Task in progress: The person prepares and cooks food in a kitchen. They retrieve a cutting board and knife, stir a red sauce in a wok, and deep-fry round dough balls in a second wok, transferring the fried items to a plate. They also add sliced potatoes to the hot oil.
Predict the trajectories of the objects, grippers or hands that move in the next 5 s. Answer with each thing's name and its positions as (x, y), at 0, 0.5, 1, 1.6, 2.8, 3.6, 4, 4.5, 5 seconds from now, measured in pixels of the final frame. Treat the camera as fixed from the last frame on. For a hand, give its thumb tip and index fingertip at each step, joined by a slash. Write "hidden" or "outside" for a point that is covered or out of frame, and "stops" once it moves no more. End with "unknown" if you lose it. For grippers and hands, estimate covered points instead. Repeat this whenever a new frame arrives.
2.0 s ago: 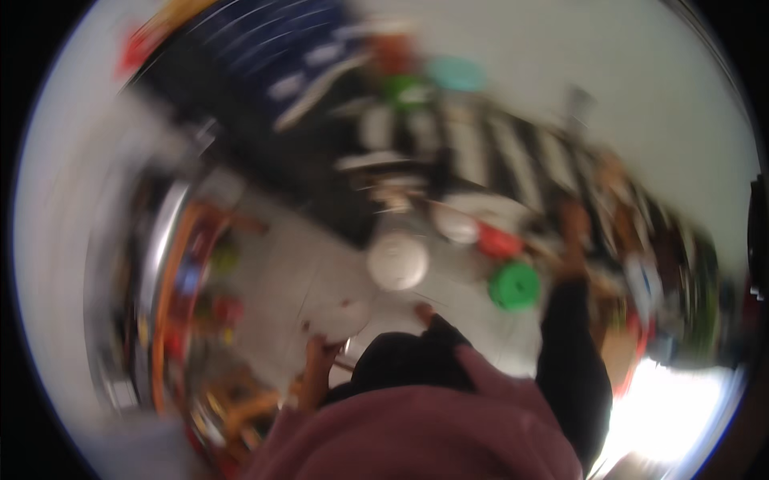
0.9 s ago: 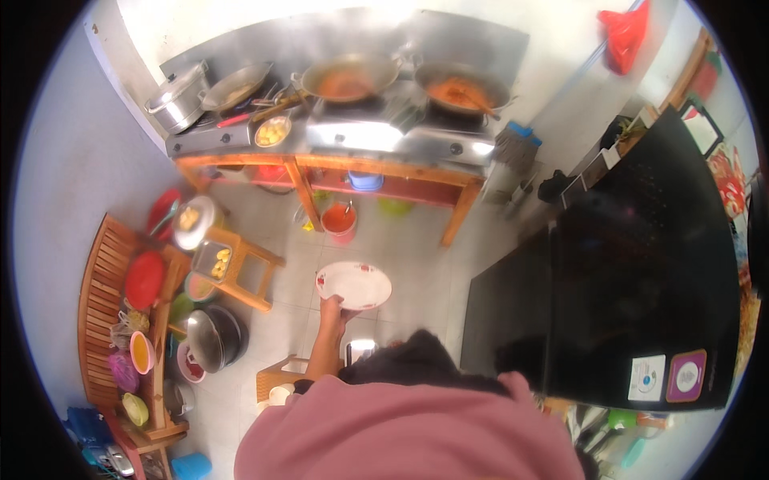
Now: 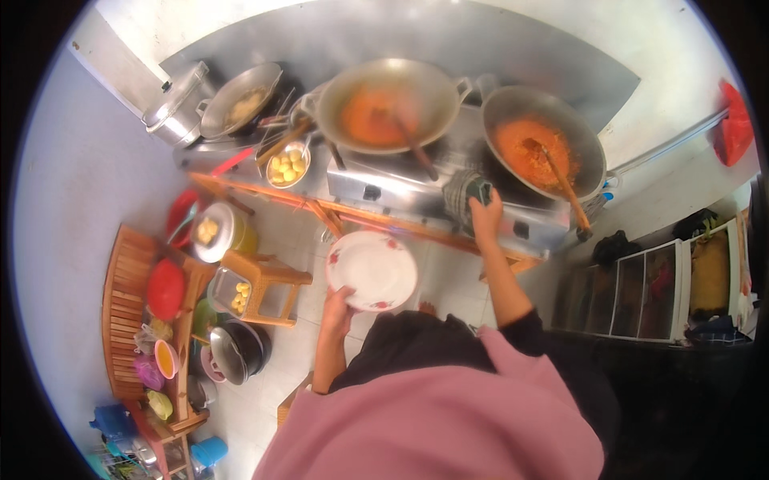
white plate with red flowers: (371, 271) (455, 279) (451, 266) (514, 307) outside outside outside outside outside
green checkered cloth: (465, 198) (465, 252) (471, 277) (536, 367) outside outside outside outside outside
left hand: (352, 290)/(347, 267) (438, 285)/(449, 241) (437, 264)/(441, 241) (501, 269)/(496, 274) outside outside outside outside outside
right hand: (468, 190)/(481, 178) (460, 221)/(471, 214) (461, 242)/(478, 239) (510, 327)/(515, 318) outside outside outside outside outside

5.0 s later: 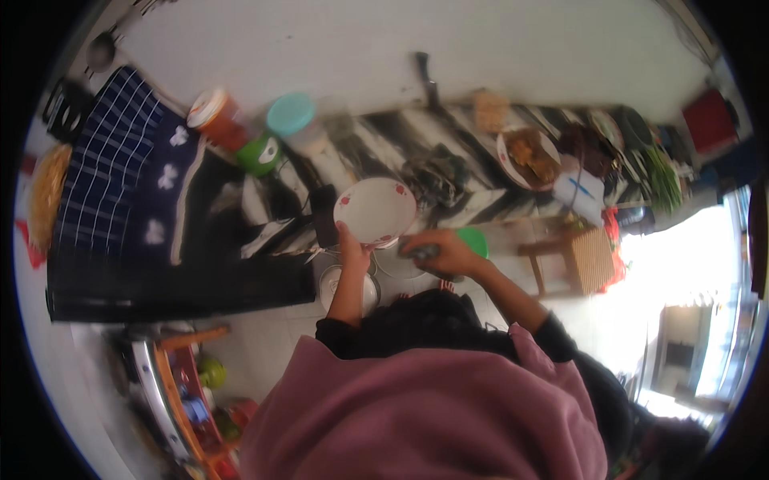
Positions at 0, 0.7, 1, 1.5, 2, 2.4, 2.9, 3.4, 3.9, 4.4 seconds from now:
white plate with red flowers: (375, 212) (382, 194) stops
green checkered cloth: (427, 256) (552, 246) (559, 269) (361, 250) (228, 292) (223, 242) (156, 282) stops
dark crumpled rag: (437, 175) (442, 159) (452, 124) stops
black charger with cable: hidden hidden hidden (274, 210) (275, 193) (269, 153) (108, 188) (163, 194) (115, 120) (149, 136)
left hand: (341, 221)/(356, 215) (453, 174)/(451, 159) (484, 138)/(474, 113) (372, 244)/(359, 230) (241, 284)/(246, 274) (246, 229)/(258, 222) (243, 195)/(199, 174) (161, 181)/(170, 159) (98, 161)/(93, 151) (169, 174)/(166, 165)
right hand: (415, 259)/(406, 245) (546, 242)/(548, 227) (558, 246)/(554, 234) (378, 220)/(368, 218) (275, 208)/(278, 197) (276, 163)/(277, 155) (135, 210)/(135, 171) (175, 203)/(170, 173) (115, 124)/(107, 106) (139, 146)/(140, 125)

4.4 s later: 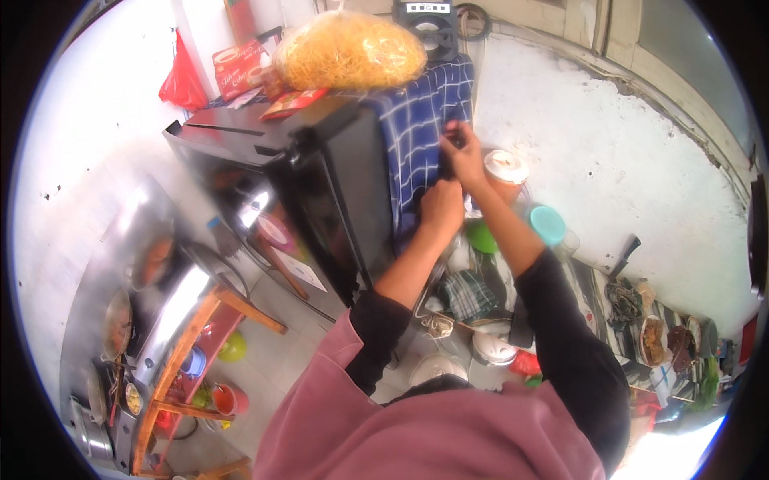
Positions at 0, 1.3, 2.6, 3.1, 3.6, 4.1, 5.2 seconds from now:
left hand: (457, 192)/(455, 181) (454, 251)/(463, 238) (555, 433)/(550, 428) (619, 455)/(616, 451) unknown
right hand: (442, 138)/(451, 123) (426, 165)/(433, 156) outside outside unknown

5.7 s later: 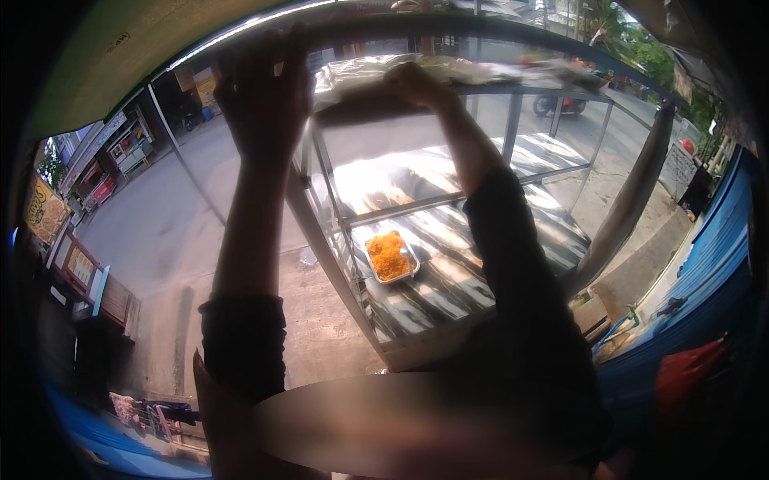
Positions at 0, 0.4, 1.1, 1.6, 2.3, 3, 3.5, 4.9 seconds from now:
brown wrapping paper sheet: hidden hidden (383, 124) (371, 117) (524, 417) hidden hidden hidden
left hand: (300, 62)/(293, 39) (294, 63)/(285, 47) (302, 91)/(299, 67) (384, 118)/(376, 112) (375, 364)/(412, 350) outside unknown
right hand: (388, 87)/(388, 87) (392, 90)/(394, 89) (420, 91)/(417, 89) (424, 126)/(417, 123) (581, 324)/(579, 315) unknown

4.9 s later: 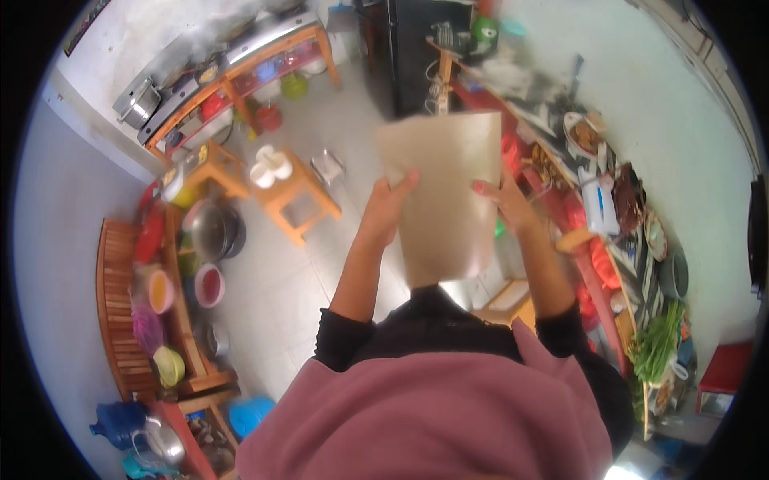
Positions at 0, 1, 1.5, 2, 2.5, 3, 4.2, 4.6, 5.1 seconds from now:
brown wrapping paper sheet: (442, 196) (431, 62) (398, 36) (445, 33) (465, 7) (497, 6) (494, 13) (472, 15) (449, 15)
large black-handled knife: (574, 77) (574, 77) (601, 114) (612, 87) (534, 23) (520, 36) (513, 11) (530, 14) (533, 2)
left hand: (414, 173)/(421, 169) (411, 61)/(405, 72) (397, 46)/(401, 53) (436, 40)/(441, 48) (460, 15)/(467, 20) (481, 9)/(484, 14) (466, 5)/(467, 14) (450, 9)/(451, 22) outside/(453, 1)
right hand: (475, 181)/(475, 151) (547, 59)/(550, 62) (603, 112)/(600, 106) (618, 83)/(617, 83) (518, 34)/(531, 29) (515, 45)/(526, 36) (511, 15)/(518, 13) (517, 19)/(526, 22) (489, 18)/(490, 18)

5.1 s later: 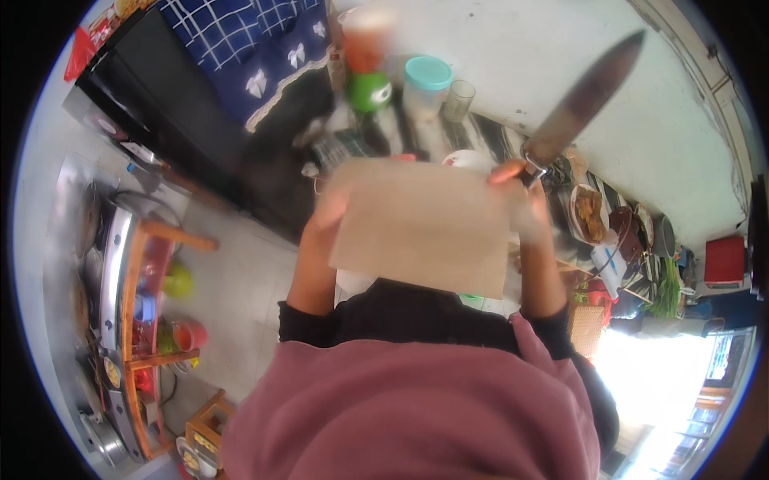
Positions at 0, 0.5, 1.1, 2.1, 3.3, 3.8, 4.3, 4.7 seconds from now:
brown wrapping paper sheet: (423, 226) (401, 190) (424, 244) (318, 114) (400, 121) (367, 172) (430, 175) (461, 164)
large black-handled knife: (577, 110) (494, 154) (464, 155) (427, 187) (461, 140) (562, 140) (531, 104) (548, 88)
left hand: (353, 174)/(396, 165) (318, 168)/(362, 135) (398, 206)/(419, 178) (328, 128)/(332, 126) (380, 124)/(378, 123) (354, 177)/(353, 177) (422, 180)/(417, 181) (451, 168)/(446, 168)
right hand: (496, 178)/(490, 170) (484, 218)/(461, 201) (453, 239)/(458, 221) (462, 261)/(464, 237) (469, 191)/(480, 184) (580, 159)/(580, 154) (521, 111)/(525, 113) (513, 106)/(512, 93)

